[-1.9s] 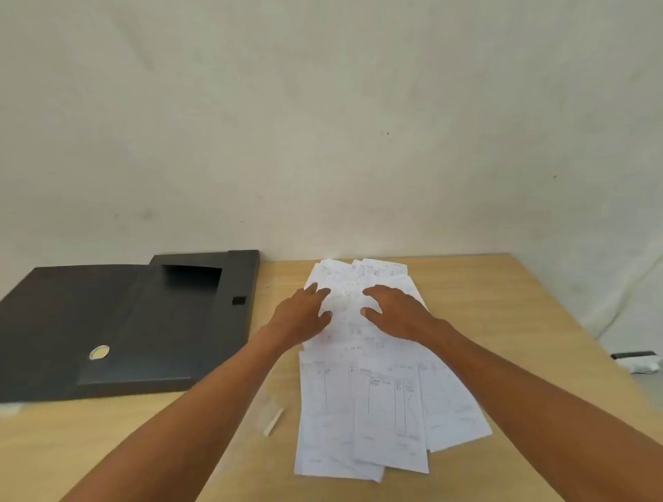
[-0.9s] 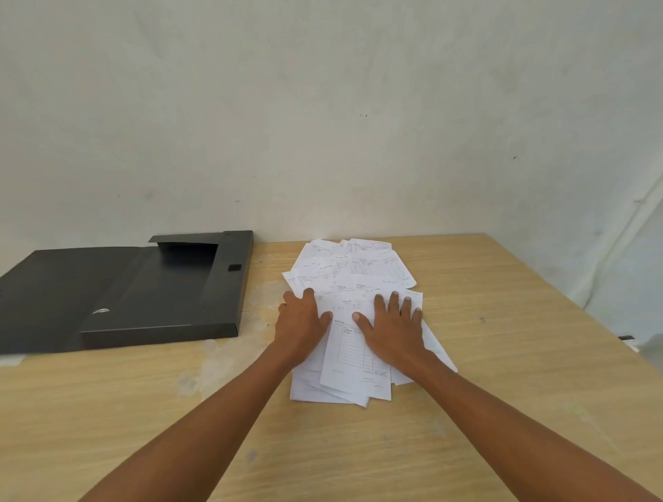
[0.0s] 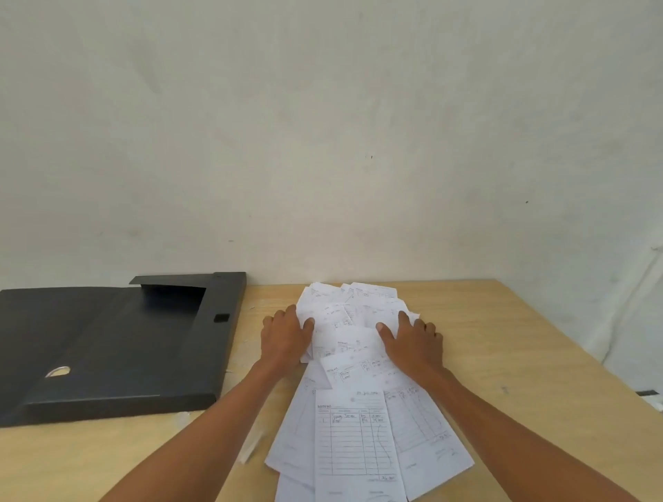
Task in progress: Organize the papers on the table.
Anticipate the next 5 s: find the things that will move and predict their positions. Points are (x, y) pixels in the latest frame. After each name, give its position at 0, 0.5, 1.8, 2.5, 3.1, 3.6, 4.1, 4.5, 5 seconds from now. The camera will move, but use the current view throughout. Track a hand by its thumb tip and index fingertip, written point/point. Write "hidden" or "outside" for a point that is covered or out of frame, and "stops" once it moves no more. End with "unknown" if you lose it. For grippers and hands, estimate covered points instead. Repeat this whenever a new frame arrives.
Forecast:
stack of white paper receipts: (357, 383) (356, 382) (356, 409) (354, 378) (353, 376) (353, 374) (351, 371) (349, 372) (348, 379)
left hand: (309, 316)/(297, 312) (327, 308)/(319, 309) (340, 432)/(322, 401) (343, 368)/(324, 349) (326, 337)/(317, 345) (323, 308)/(318, 321) (330, 301)/(314, 302) (333, 301)/(321, 300) (324, 301)/(315, 304)
right hand: (383, 324)/(403, 316) (370, 312)/(385, 313) (365, 426)/(369, 401) (367, 375)/(377, 375) (368, 338)/(389, 340) (389, 313)/(402, 319) (376, 312)/(378, 311) (369, 311)/(394, 304) (400, 272)/(407, 275)

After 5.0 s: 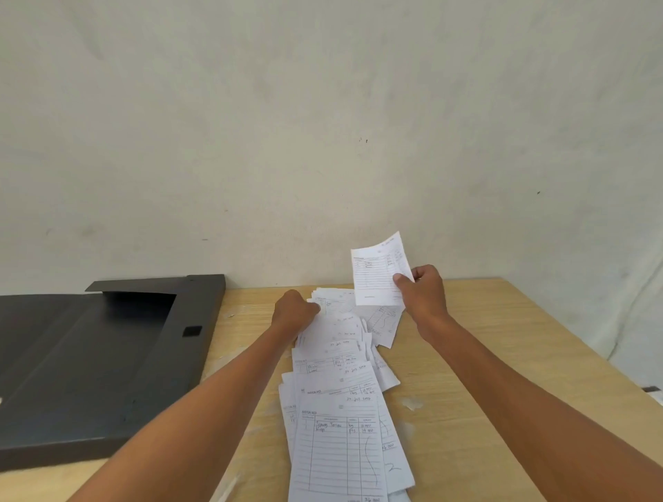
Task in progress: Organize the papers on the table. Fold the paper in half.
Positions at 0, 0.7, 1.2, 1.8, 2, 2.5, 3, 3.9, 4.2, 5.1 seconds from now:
stack of white paper receipts: (340, 398) (341, 387) (339, 385) (339, 404) (341, 418) (338, 433) (345, 424) (344, 410) (349, 344) (343, 407)
left hand: (313, 308)/(302, 312) (315, 309)/(307, 312) (330, 312)/(315, 306) (307, 299)/(302, 313) (298, 326)/(297, 339) (291, 357)/(310, 353) (323, 383)/(305, 377) (324, 370)/(316, 347) (324, 298)/(319, 277) (339, 367)/(333, 357)
right hand: (399, 274)/(407, 277) (360, 314)/(375, 310) (356, 311)/(368, 307) (360, 307)/(366, 313) (360, 331)/(365, 337) (363, 349)/(367, 362) (356, 364)/(364, 357) (366, 374)/(361, 361) (371, 304)/(369, 279) (359, 359)/(357, 344)

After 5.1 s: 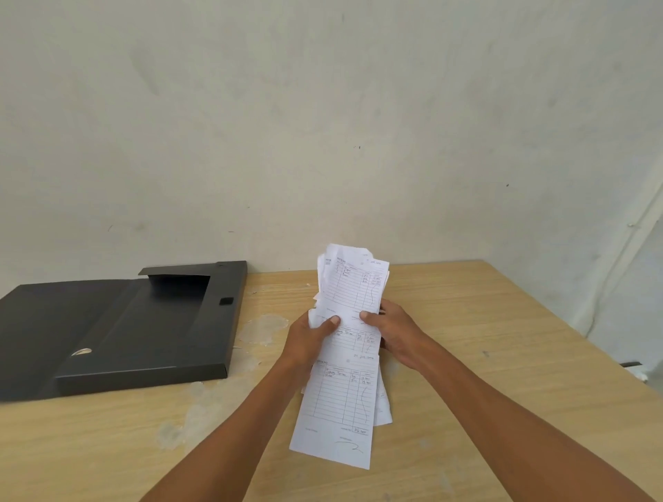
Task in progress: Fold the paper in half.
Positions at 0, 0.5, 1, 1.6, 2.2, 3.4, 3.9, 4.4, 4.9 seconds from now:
stack of white paper receipts: (346, 350) (340, 331) (340, 335) (348, 343) (346, 265) (357, 308) (358, 340) (368, 352) (355, 338)
left hand: (342, 319)/(338, 314) (334, 318)/(328, 315) (332, 321)/(325, 315) (323, 307)/(341, 314) (332, 271)/(327, 261) (347, 318)/(343, 297) (329, 311)/(288, 265) (342, 342)/(321, 317) (318, 342)/(311, 320)
right hand: (358, 313)/(356, 306) (385, 349)/(393, 345) (399, 272)/(411, 278) (361, 297)/(365, 290) (360, 268)/(359, 251) (360, 287)/(366, 271) (361, 327)/(355, 317) (357, 332)/(356, 322) (404, 339)/(406, 329)

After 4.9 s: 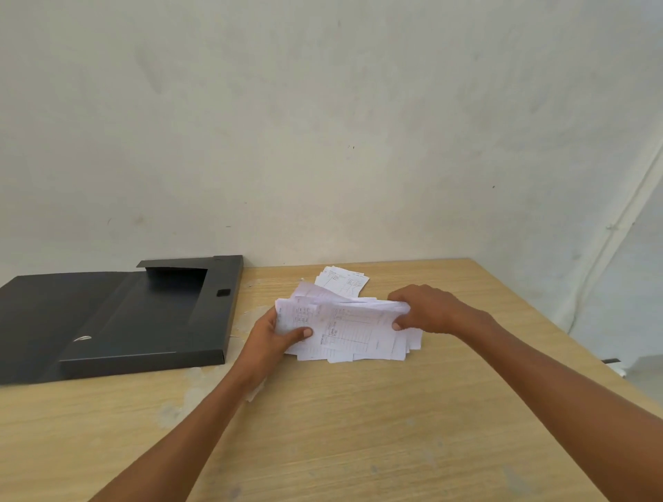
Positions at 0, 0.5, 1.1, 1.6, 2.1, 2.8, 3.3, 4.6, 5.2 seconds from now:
stack of white paper receipts: (347, 326) (326, 323) (325, 323) (321, 321) (323, 323) (325, 321) (303, 299) (301, 288) (316, 294)
small stack of white paper receipts: (342, 282) (342, 282) (342, 282) (342, 282) (342, 282) (342, 282) (342, 282) (348, 237) (321, 288)
left hand: (312, 329)/(306, 309) (306, 326)/(283, 297) (314, 325)/(293, 295) (309, 312)/(296, 296) (311, 314)/(299, 298) (310, 312)/(301, 297) (298, 295)/(301, 288) (292, 286)/(295, 276) (308, 287)/(313, 269)
right hand: (393, 327)/(394, 318) (346, 324)/(344, 280) (346, 314)/(341, 292) (326, 303)/(324, 255) (329, 283)/(320, 281) (332, 318)/(338, 280) (309, 299)/(310, 297) (369, 252)/(371, 241) (333, 292)/(348, 276)

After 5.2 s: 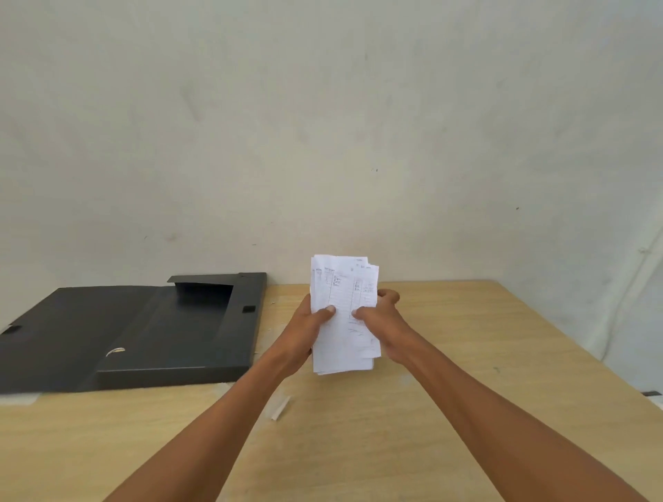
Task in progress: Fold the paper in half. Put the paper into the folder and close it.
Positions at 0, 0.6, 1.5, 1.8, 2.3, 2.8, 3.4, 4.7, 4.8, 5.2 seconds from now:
stack of white paper receipts: (341, 314) (348, 324) (342, 340) (348, 338) (350, 340) (351, 342) (308, 322) (211, 319) stops
left hand: (334, 306)/(339, 289) (347, 329)/(331, 311) (349, 337)/(334, 312) (353, 340)/(333, 314) (337, 292)/(334, 302) (344, 298)/(342, 300) (297, 304)/(283, 301) (202, 313)/(187, 311) (204, 311)/(187, 310) (121, 322)/(128, 320)
right hand: (358, 312)/(372, 297) (356, 335)/(365, 317) (336, 326)/(333, 282) (366, 316)/(360, 311) (356, 336)/(360, 318) (363, 325)/(363, 294) (319, 315)/(315, 304) (205, 341)/(226, 316) (206, 341)/(227, 316) (171, 356)/(183, 325)

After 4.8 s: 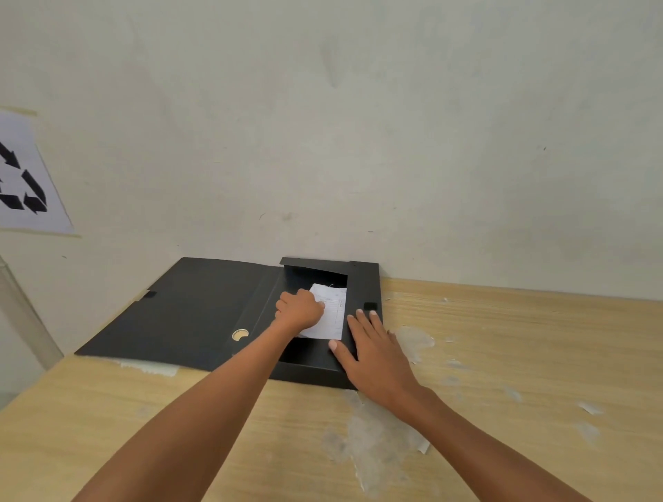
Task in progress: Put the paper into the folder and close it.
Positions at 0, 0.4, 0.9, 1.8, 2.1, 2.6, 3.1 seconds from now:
black box folder: (269, 318) (269, 318) (269, 318) (275, 315) (284, 308) (318, 320) (321, 318)
left hand: (320, 300)/(299, 296) (245, 303)/(248, 301) (168, 335)/(127, 339) (145, 292)/(139, 324) (145, 270)/(149, 281) (338, 324)/(337, 289) (363, 387)/(360, 339)
right hand: (334, 339)/(349, 311) (303, 353)/(309, 317) (288, 371)/(290, 333) (286, 372)/(288, 333) (290, 377)/(291, 336) (383, 308)/(383, 287) (364, 345)/(369, 320)

